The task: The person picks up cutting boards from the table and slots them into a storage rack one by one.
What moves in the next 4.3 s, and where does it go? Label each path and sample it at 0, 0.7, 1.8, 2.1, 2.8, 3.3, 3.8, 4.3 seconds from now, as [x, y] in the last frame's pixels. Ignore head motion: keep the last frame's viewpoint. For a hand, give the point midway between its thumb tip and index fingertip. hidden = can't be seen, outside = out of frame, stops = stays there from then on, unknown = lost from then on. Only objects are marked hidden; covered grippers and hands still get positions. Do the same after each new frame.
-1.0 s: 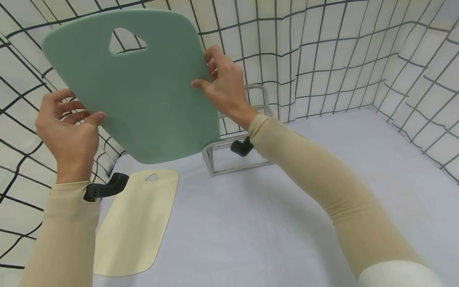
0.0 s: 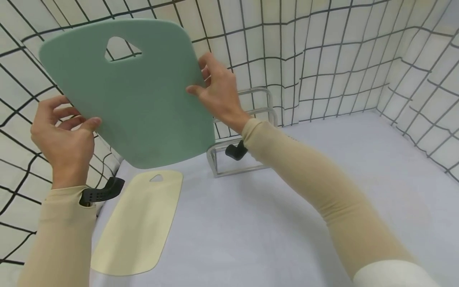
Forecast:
green cutting board: [138, 94] [132, 97] [122, 101] [123, 100] [124, 98] [129, 95] [137, 92] [146, 89]
left hand: [78, 105] [73, 109] [63, 112] [65, 111] [68, 109] [75, 109] [81, 105] [90, 99]
right hand: [184, 80] [178, 83] [168, 85] [168, 85] [169, 83] [173, 80] [180, 78] [187, 75]

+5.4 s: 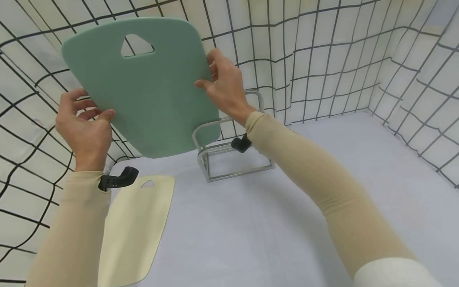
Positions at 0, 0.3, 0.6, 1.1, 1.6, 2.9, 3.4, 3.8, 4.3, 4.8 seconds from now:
green cutting board: [151, 88] [153, 87] [154, 87] [158, 88] [163, 87] [176, 86] [181, 85] [183, 85] [188, 85] [193, 86]
left hand: [94, 99] [97, 98] [98, 98] [103, 97] [107, 98] [122, 97] [128, 96] [130, 95] [136, 96] [141, 96]
right hand: [192, 74] [194, 75] [195, 74] [199, 74] [203, 74] [215, 72] [219, 71] [222, 72] [226, 72] [230, 72]

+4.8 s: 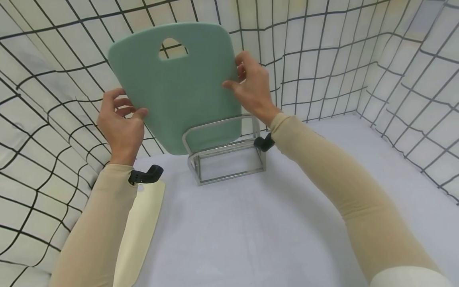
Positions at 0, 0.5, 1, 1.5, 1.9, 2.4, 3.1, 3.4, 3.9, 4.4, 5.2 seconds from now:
green cutting board: [182, 88] [185, 88] [189, 90] [194, 91] [197, 90] [201, 92] [204, 93] [204, 95] [206, 96] [207, 96] [209, 98]
left hand: [129, 99] [132, 97] [137, 97] [143, 98] [147, 99] [151, 100] [153, 101] [153, 103] [156, 104] [158, 105] [159, 106]
right hand: [220, 75] [223, 75] [227, 75] [231, 76] [233, 77] [236, 77] [239, 79] [239, 80] [240, 80] stops

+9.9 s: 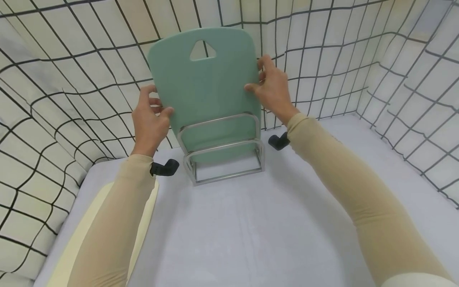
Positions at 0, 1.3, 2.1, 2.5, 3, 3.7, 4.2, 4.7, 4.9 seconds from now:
left hand: [157, 98] [158, 97] [157, 97] [155, 99] [151, 104] [130, 117] [115, 132] [104, 146] [101, 152]
right hand: [242, 78] [243, 78] [242, 77] [244, 77] [248, 74] [247, 83] [228, 98] [205, 118] [192, 128]

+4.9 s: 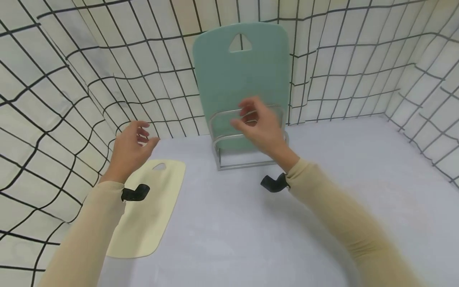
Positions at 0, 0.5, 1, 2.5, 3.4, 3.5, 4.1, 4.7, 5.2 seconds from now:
left hand: [144, 132] [139, 149] [132, 163] [123, 174] [123, 181] [124, 181] [127, 184] stops
right hand: [227, 116] [196, 136] [180, 159] [178, 185] [177, 185] [177, 185] [178, 186] [181, 185] [182, 186]

